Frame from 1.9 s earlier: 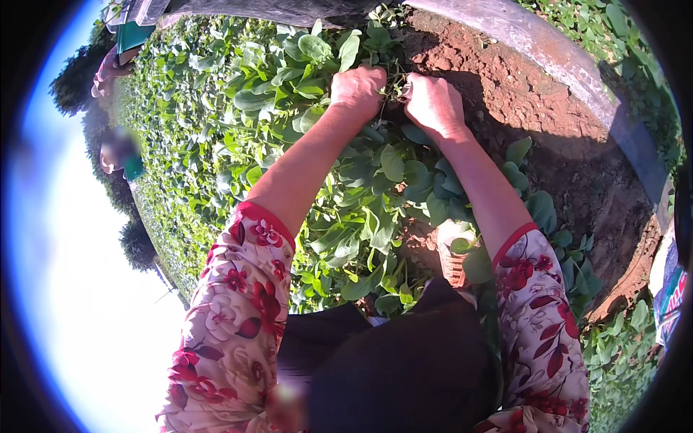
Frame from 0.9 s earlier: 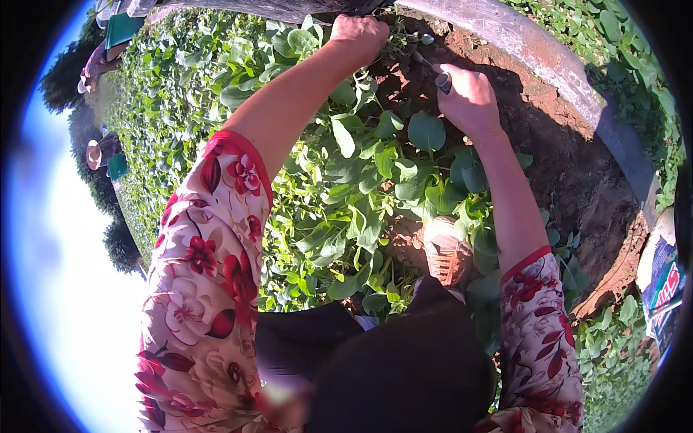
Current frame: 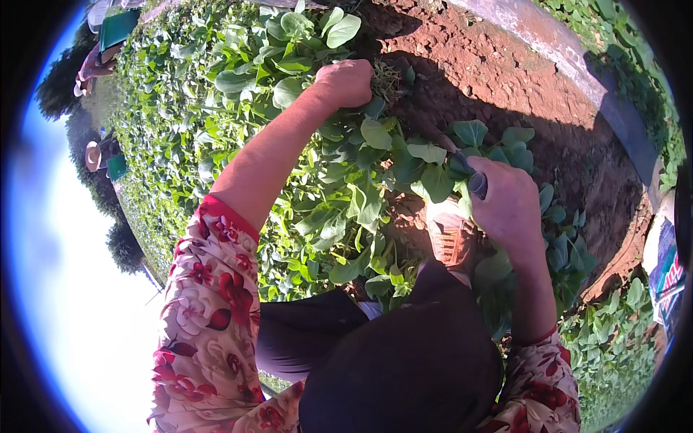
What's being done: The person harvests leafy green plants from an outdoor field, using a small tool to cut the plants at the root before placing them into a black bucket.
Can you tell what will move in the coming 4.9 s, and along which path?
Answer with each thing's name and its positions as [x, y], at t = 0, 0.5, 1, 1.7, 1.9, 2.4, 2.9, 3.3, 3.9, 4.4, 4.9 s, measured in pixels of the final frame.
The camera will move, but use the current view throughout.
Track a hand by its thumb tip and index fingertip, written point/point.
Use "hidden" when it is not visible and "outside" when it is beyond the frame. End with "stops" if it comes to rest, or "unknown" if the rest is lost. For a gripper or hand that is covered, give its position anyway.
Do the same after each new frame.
small metal harvesting knife: [457, 155] [448, 145] [435, 131] [459, 157] [474, 153] [435, 226] [471, 176] [472, 194] [460, 185] [429, 189] [437, 150]
bunch of small green plants with roots: [383, 80] [388, 69] [376, 49] hidden hidden hidden hidden hidden hidden hidden hidden
left hand: [363, 91]/[363, 82] [369, 75]/[366, 72] [378, 72]/[370, 59] unknown
right hand: [484, 189]/[476, 170] [466, 164]/[461, 145] [439, 140]/[441, 140] [459, 165]/[458, 156] [482, 173]/[485, 151] [469, 237]/[458, 219] [480, 190]/[474, 172] [488, 224]/[486, 201] [475, 211]/[469, 191] [437, 186]/[429, 167] [467, 183]/[464, 161]

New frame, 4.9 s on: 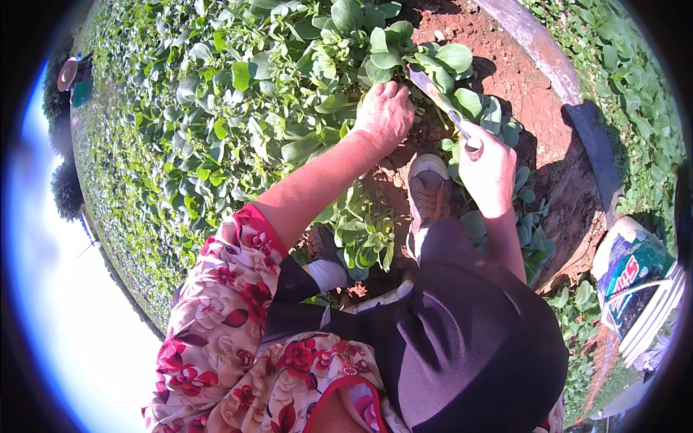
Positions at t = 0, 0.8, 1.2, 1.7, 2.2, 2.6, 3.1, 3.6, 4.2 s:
small metal harvesting knife: [446, 106] [406, 138] [436, 145] [421, 128] [416, 124] [431, 71] [412, 114] [397, 105] [388, 119]
left hand: [406, 114]/[404, 108] [373, 87]/[371, 77] [373, 86]/[378, 83] [348, 92]/[348, 85] [354, 89]/[350, 80] [336, 87]/[324, 77] [357, 93]/[350, 91] [349, 88]/[350, 86] [341, 91]/[344, 89]
right hand: [466, 140]/[467, 121] [412, 145]/[412, 133] [433, 154]/[433, 144] [420, 134]/[421, 131] [422, 132]/[416, 118] [452, 92]/[449, 80] [429, 132]/[424, 123] [419, 123]/[414, 120] [390, 124]/[387, 115]

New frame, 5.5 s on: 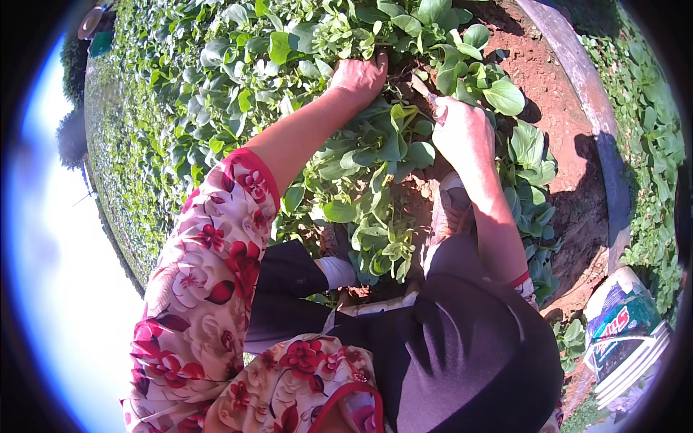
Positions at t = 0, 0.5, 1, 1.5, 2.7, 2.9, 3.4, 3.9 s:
small metal harvesting knife: [426, 94] [408, 86] [416, 95] [411, 91] [409, 99] [410, 100] [389, 84] [391, 88]
left hand: [380, 88]/[372, 69] [365, 88]/[363, 85] [370, 65]/[366, 65] [358, 67]/[358, 66] [340, 79]/[348, 63] [336, 75]/[332, 73] stops
right hand: [444, 119]/[437, 108] [419, 108]/[411, 92] [424, 117]/[420, 99] [425, 110]/[419, 101] [426, 124]/[415, 110] [419, 108]/[415, 105] [398, 95]/[396, 96] [398, 91]/[392, 81]

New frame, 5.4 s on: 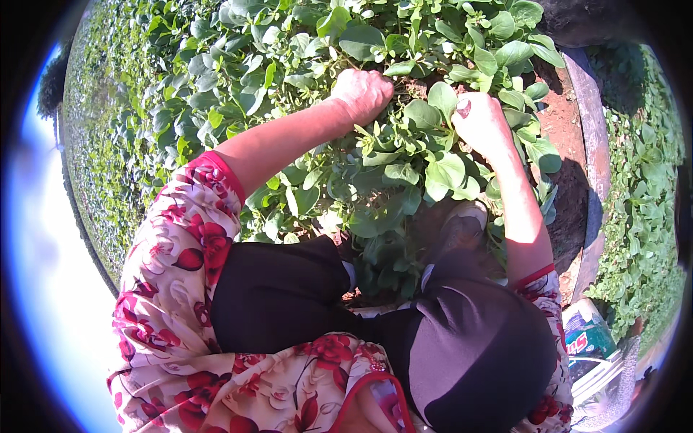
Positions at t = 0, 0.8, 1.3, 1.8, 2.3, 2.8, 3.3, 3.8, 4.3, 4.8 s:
small metal harvesting knife: [462, 107] [476, 129] [409, 117] [435, 93] [446, 112] [425, 101] [482, 140] [467, 139] [451, 143] [455, 141]
left hand: [379, 97]/[376, 94] [362, 80]/[359, 70] [367, 82]/[362, 72] [377, 84]/[371, 78] [372, 90]/[362, 80] [396, 88]/[371, 82] [385, 111]/[380, 93] [381, 100]/[376, 87] [383, 84]/[363, 68] [400, 140]/[381, 101]
right hand: [458, 112]/[463, 114] [471, 140]/[481, 141] [430, 132]/[422, 118] [456, 100]/[442, 95] [480, 138]/[479, 127] [450, 113]/[438, 104] [488, 150]/[491, 148] [468, 141]/[474, 140] [481, 178]/[474, 155] [493, 185]/[488, 165]

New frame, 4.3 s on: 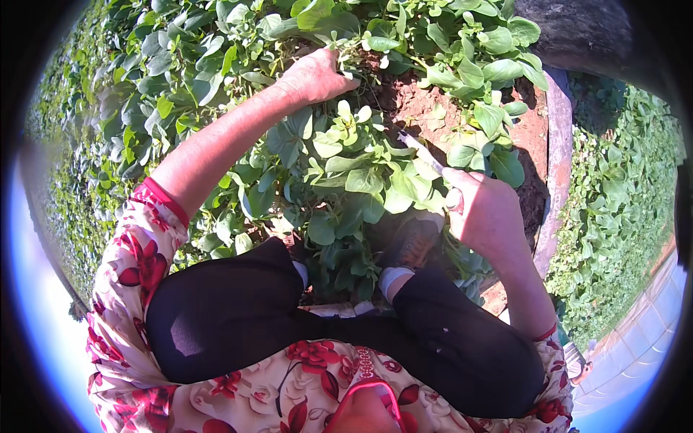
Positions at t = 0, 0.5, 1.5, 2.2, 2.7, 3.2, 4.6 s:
small metal harvesting knife: [428, 158] [434, 158] [436, 139] [427, 156] [413, 143] [426, 161] [406, 157]
left hand: [360, 82]/[339, 61] [370, 144]/[354, 99] [406, 114]/[398, 108] [340, 105]/[358, 81] [337, 101]/[355, 78] [333, 104]/[350, 83] [321, 109]/[340, 65]
right hand: [455, 197]/[450, 173] [467, 206]/[465, 186] [461, 169]/[457, 156] [454, 201]/[452, 182] [439, 166]/[430, 157] [443, 183]/[449, 174] [417, 176]/[413, 164]

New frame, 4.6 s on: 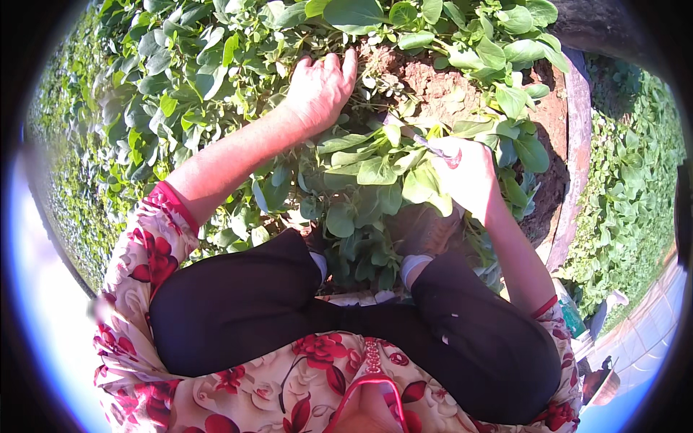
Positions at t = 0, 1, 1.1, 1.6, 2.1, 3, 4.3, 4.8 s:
small metal harvesting knife: [424, 143] [424, 116] [418, 89] [404, 78] [410, 78] [445, 59] [409, 72] [384, 72]
bunch of small green plants with roots: hidden [361, 101] [367, 102] [359, 83] [379, 96] [384, 85] [370, 96] [364, 103]
left hand: [332, 95]/[350, 49] [329, 114]/[335, 94] [346, 127]/[340, 101] [329, 89]/[333, 67] [348, 111]/[359, 92] [354, 91]/[365, 60] [334, 105]/[341, 74] [335, 116]/[334, 112]
right hand: [437, 162]/[433, 149] [449, 148]/[445, 126] [455, 132]/[450, 111] [431, 103]/[421, 91] [427, 95]/[420, 83] [474, 84]/[468, 68] [444, 97]/[432, 85] [412, 106]/[401, 88]

